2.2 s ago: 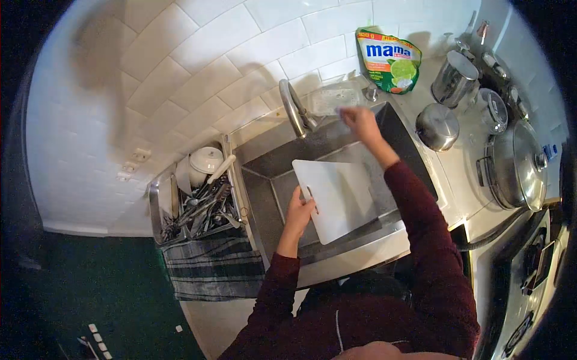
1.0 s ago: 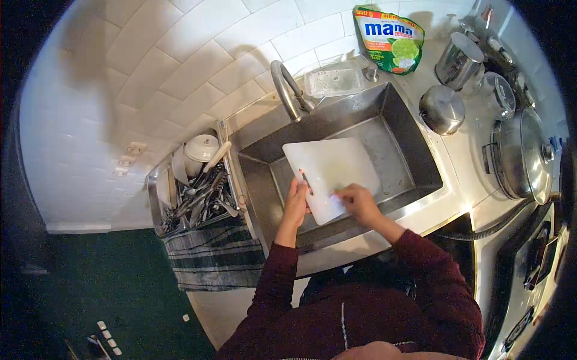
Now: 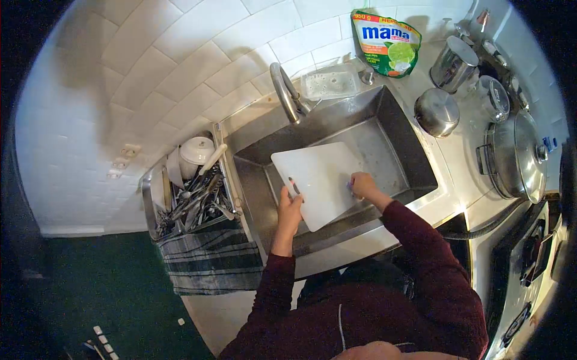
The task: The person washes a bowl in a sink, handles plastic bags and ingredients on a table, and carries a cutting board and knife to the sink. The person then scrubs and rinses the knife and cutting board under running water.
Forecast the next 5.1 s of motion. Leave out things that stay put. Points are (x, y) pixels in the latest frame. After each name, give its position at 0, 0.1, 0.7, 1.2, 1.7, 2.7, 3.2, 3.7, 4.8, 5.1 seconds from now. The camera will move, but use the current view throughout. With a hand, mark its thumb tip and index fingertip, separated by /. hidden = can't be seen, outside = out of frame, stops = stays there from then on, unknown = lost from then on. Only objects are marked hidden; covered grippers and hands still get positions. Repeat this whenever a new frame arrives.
white plastic cutting board: (318, 183) (317, 184) (305, 183) (308, 185) (312, 181) (308, 181) (311, 184) (313, 182) (308, 183) (293, 188)
yellow and purple sponge: (350, 184) (343, 185) (320, 174) (303, 151) (334, 150) (340, 198) (317, 154) (333, 152) (329, 83) (329, 83)
left hand: (300, 197)/(294, 183) (298, 197)/(291, 184) (293, 198)/(282, 184) (299, 203)/(284, 184) (302, 200)/(286, 182) (300, 196)/(284, 182) (301, 199)/(288, 185) (302, 198)/(288, 184) (291, 199)/(281, 183) (261, 213)/(252, 199)
right hand: (348, 187)/(350, 185) (343, 189)/(344, 186) (323, 172)/(323, 171) (309, 153)/(308, 150) (334, 150)/(335, 149) (338, 191)/(340, 191) (319, 156)/(319, 153) (331, 154)/(329, 153) (327, 97)/(332, 94) (306, 108)/(309, 110)

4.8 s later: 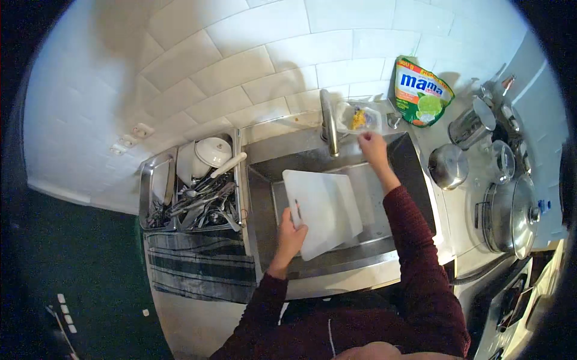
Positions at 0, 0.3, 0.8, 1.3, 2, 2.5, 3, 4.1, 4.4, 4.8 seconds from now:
white plastic cutting board: (323, 211) (310, 214) (299, 217) (293, 218) (308, 222) (344, 208) (356, 202) (301, 208) (312, 206) (346, 198)
left hand: (304, 223)/(297, 206) (273, 232)/(267, 216) (264, 236)/(256, 221) (259, 235)/(252, 220) (253, 244)/(251, 225) (293, 232)/(294, 222) (310, 222)/(311, 222) (250, 220)/(249, 207) (262, 220)/(258, 209) (305, 211)/(293, 203)
right hand: (357, 133)/(361, 131) (334, 138)/(336, 141) (333, 139)/(338, 138) (320, 164)/(320, 173) (366, 182)/(365, 193) (398, 188)/(396, 192) (412, 182)/(412, 182) (359, 194)/(356, 194) (373, 188)/(371, 190) (402, 192)/(403, 182)

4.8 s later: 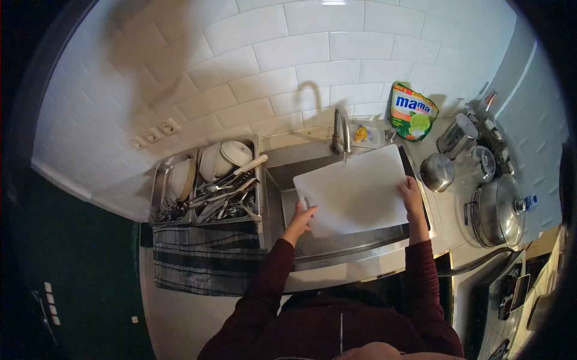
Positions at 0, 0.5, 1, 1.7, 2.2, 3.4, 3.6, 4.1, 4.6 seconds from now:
white plastic cutting board: (353, 193) (369, 189) (344, 199) (339, 202) (349, 205) (338, 192) (326, 197) (321, 205) (333, 200)
left hand: (318, 206)/(306, 201) (344, 198)/(320, 195) (303, 193)/(297, 189) (274, 206)/(290, 201) (288, 222)/(296, 206) (299, 208)/(296, 208) (296, 210)/(294, 210) (290, 213)/(288, 219) (287, 212)/(290, 212)
right hand: (399, 184)/(399, 178) (411, 188)/(417, 178) (391, 188)/(386, 194) (400, 182)/(387, 182) (404, 206)/(394, 193) (385, 196)/(388, 183) (365, 190)/(367, 185) (334, 162)/(332, 167) (382, 176)/(376, 181)

